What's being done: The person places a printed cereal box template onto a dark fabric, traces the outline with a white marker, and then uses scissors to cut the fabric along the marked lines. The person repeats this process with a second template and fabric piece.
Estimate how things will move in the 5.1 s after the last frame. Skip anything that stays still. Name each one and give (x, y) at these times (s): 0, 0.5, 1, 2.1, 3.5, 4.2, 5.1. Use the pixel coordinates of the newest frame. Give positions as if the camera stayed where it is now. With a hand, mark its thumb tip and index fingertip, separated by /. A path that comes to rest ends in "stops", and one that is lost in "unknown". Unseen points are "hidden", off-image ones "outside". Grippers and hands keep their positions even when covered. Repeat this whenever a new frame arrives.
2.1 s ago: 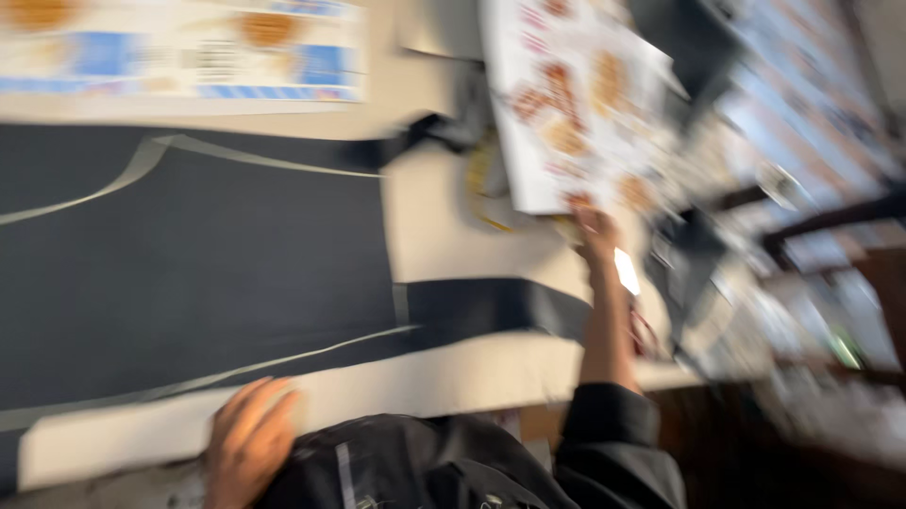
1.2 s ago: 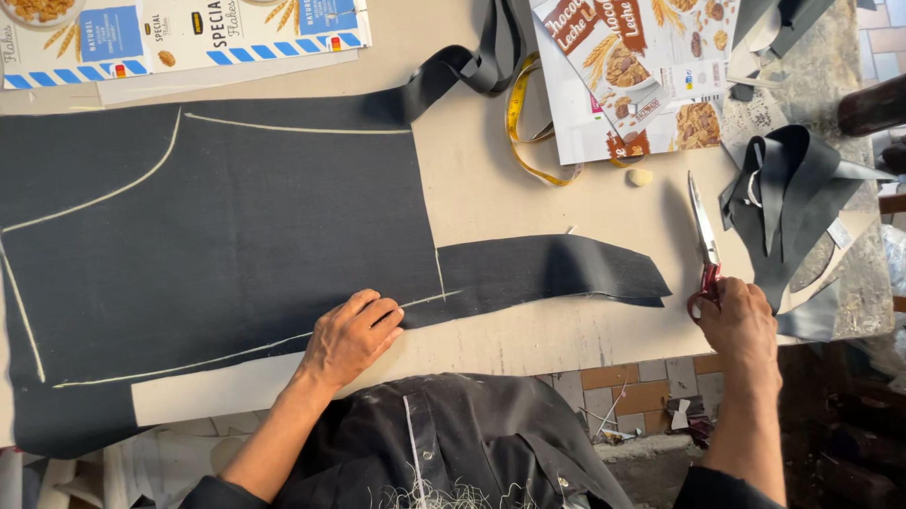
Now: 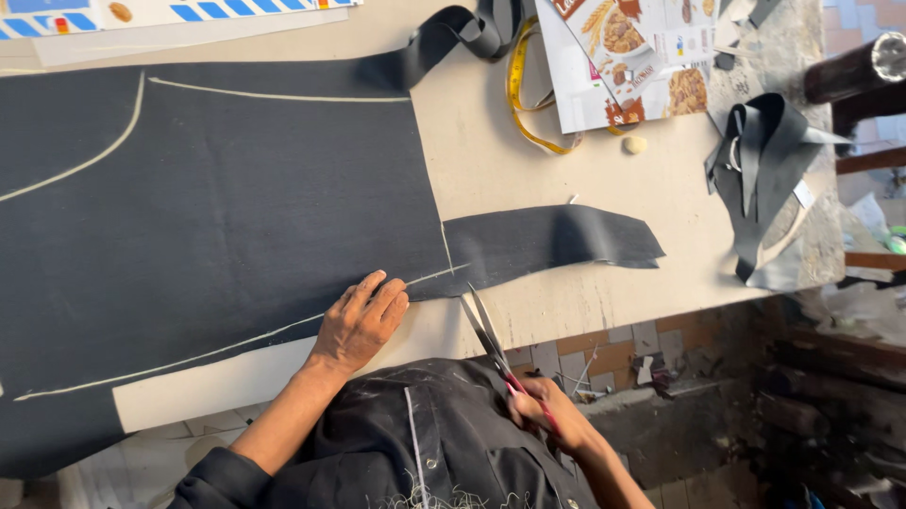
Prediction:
red-handled scissors: (501, 361) (474, 339) (464, 307) (440, 157) (430, 83) (390, 84) (337, 84)
left hand: (397, 297)/(396, 295) (345, 236)/(337, 217) (345, 237)/(336, 217) (341, 232)/(328, 201) (357, 209)/(336, 189) (354, 208)/(333, 186) (353, 206)/(329, 183)
right hand: (514, 398)/(522, 416) (468, 368)/(478, 385) (453, 343)/(470, 367) (444, 170)/(464, 208) (462, 107)/(494, 101) (412, 115)/(448, 99) (363, 118)/(401, 99)

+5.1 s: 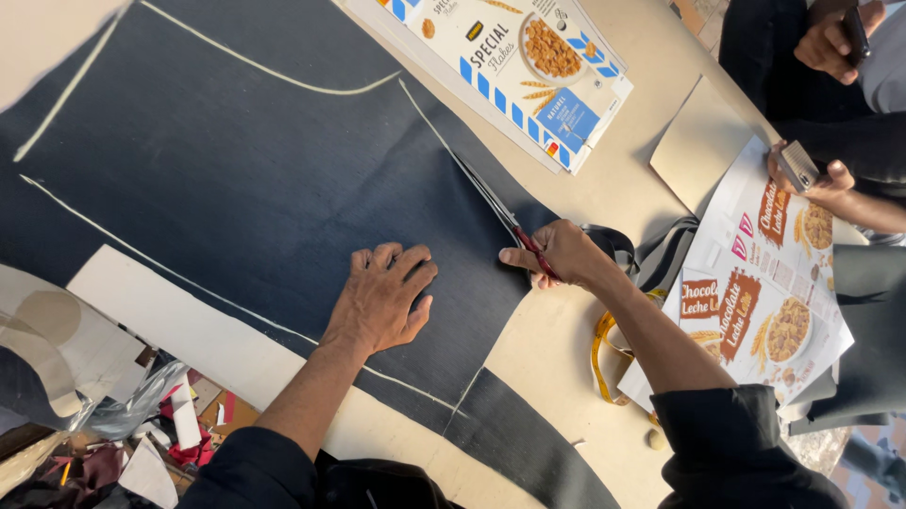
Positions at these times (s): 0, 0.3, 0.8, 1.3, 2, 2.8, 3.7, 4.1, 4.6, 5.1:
red-handled scissors: (510, 223) (477, 189) (456, 161) (445, 152) (433, 138) (525, 506) (502, 436) (477, 425) (471, 421) (453, 416)
large dark fabric piece with white outline: (283, 191) (283, 191) (283, 191) (283, 191) (283, 191) (283, 191) (318, 228) (320, 231) (312, 234) (333, 222)
left hand: (427, 301)/(429, 268) (427, 301)/(428, 267) (426, 301)/(427, 268) (425, 301)/(427, 268) (422, 298)/(424, 266) (410, 417)/(418, 390) (429, 430)/(430, 427) (426, 436)/(429, 432) (424, 436)/(427, 432) (283, 297)/(271, 259)
right hand: (501, 257)/(536, 269) (472, 228)/(512, 245) (447, 196)/(485, 221) (429, 176)/(468, 203) (419, 171)/(458, 193) outside (515, 471)/(531, 470) (492, 460)/(516, 454) (482, 461)/(511, 454) (462, 447)/(492, 443)

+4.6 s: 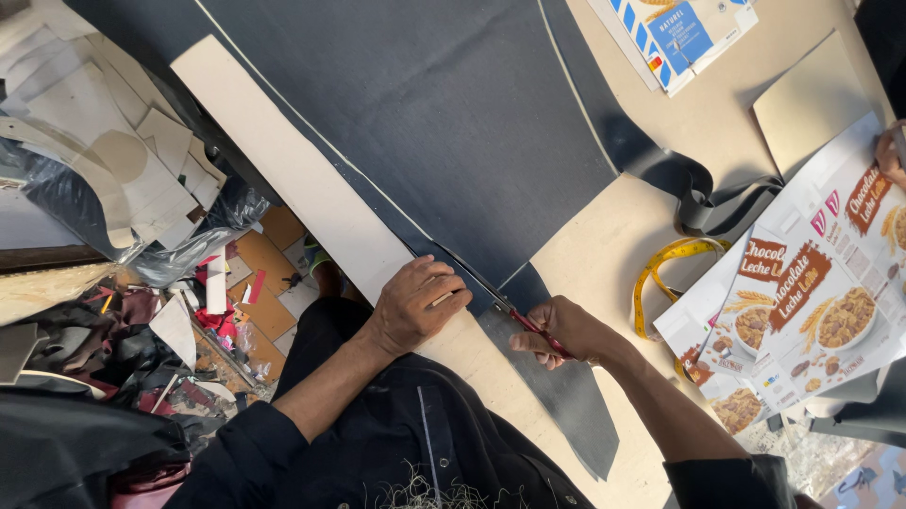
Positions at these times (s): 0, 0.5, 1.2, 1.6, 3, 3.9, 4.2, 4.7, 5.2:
red-handled scissors: (505, 307) (492, 292) (473, 276) (466, 272) (417, 225) (372, 182) (369, 185) (340, 158) (309, 124)
large dark fabric piece with white outline: (396, 92) (420, 76) stops
left hand: (463, 299)/(467, 296) (366, 125)/(366, 79) (339, 132)/(348, 61) (339, 134)/(347, 64) (313, 73)/(339, 60) (296, 73)/outside (291, 52)/outside (273, 1)/outside outside
right hand: (509, 342)/(536, 347) (497, 318)/(522, 330) (481, 304)/(503, 322) (468, 306)/(492, 314) (417, 265)/(448, 268) (369, 214)/(395, 229) (366, 227)/(397, 235) (333, 195)/(365, 205) (304, 146)/(335, 182)

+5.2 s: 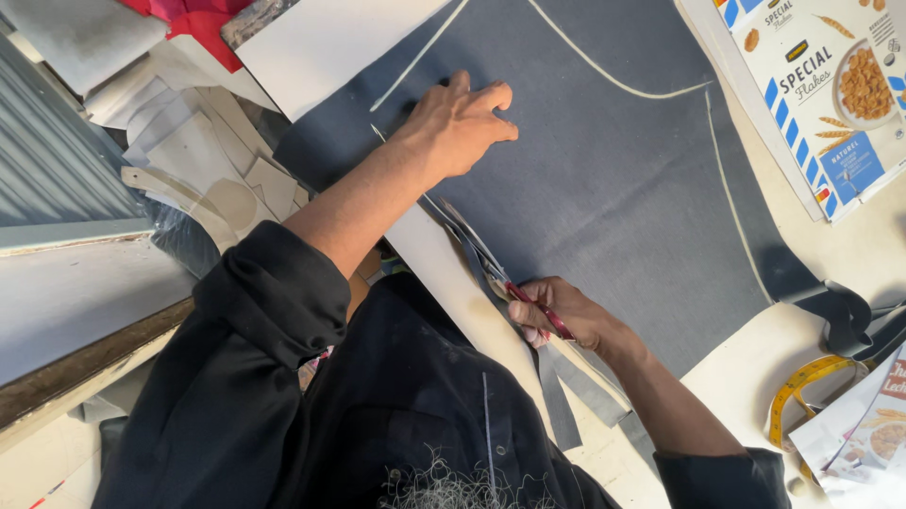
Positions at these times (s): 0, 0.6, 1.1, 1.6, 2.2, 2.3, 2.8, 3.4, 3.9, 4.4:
red-handled scissors: (501, 279) (478, 262) (468, 257) (448, 241) (417, 212) (417, 213) (395, 197) (455, 300) (379, 240) (334, 181)
large dark fabric piece with white outline: (595, 205) (595, 205) (595, 205) (595, 205) (595, 205) (595, 205) (595, 205) (587, 198) (587, 182) (578, 187)
left hand: (468, 135)/(509, 136) (459, 137)/(511, 139) (453, 132)/(510, 136) (450, 134)/(511, 141) (470, 152)/(514, 143) (465, 150)/(510, 140) (464, 147)/(509, 139) (390, 95)/(371, 60) (377, 97)/(373, 52) (365, 115)/(372, 109)
right hand: (508, 312)/(520, 327) (486, 294)/(498, 311) (460, 290)/(490, 303) (439, 281)/(468, 291) (395, 241)/(435, 260) (392, 243)/(434, 264) (371, 228)/(410, 245) (448, 328)/(466, 345) (379, 264)/(361, 298) (308, 189)/(286, 215)

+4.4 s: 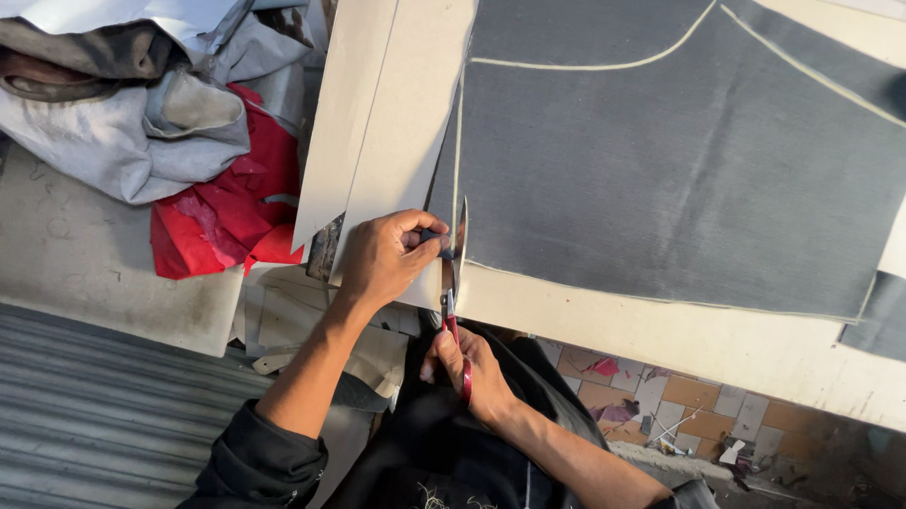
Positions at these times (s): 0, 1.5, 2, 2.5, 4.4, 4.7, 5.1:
red-handled scissors: (450, 308) (449, 220) (452, 212) (458, 209) outside stops
large dark fabric piece with white outline: (665, 163) (665, 176) (669, 172) (686, 161) outside (686, 157) (652, 160)
left hand: (441, 241)/(441, 231) (427, 245)/(430, 233) (423, 245)/(429, 229) (387, 236)/(390, 218) unknown
right hand: (442, 335)/(432, 360) (440, 228)/(430, 268) (448, 222)/(447, 269) (458, 226)/(462, 270) outside (818, 237)/(849, 249) (835, 201)/(882, 181)

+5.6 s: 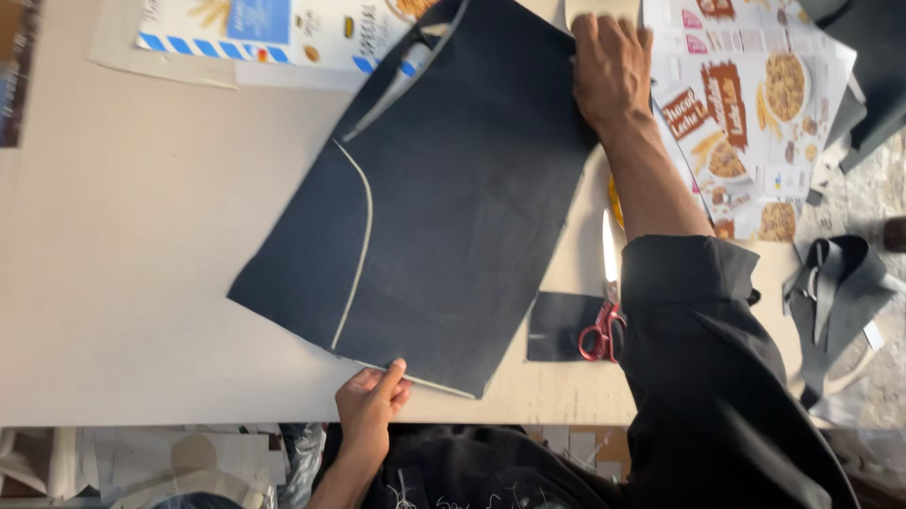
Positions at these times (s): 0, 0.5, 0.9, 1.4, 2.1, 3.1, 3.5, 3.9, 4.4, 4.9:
red-handled scissors: (610, 294) (611, 297) (613, 287) (446, 451) (336, 420) (343, 381) (340, 371) (351, 329) (360, 301) (369, 305)
large dark fabric piece with white outline: (432, 205) (445, 195) (445, 204) (437, 218) (450, 229) stops
left hand: (394, 362)/(393, 378) (343, 342)/(342, 345) (269, 303)/(260, 303) (302, 264)/(291, 231) (345, 248)/(377, 220) (354, 233)/(374, 224) (361, 223)/(379, 221) (362, 207)/(399, 194) (389, 195)/(407, 205) (374, 167)/(408, 191)
right hand: (570, 55)/(578, 23) (583, 352)/(612, 334) (598, 323)/(599, 319) outside (317, 452)/(308, 470) (329, 402)/(309, 434) (313, 396)/(307, 422) (340, 348)/(323, 383) (348, 321)/(336, 358) (352, 324)/(352, 355)

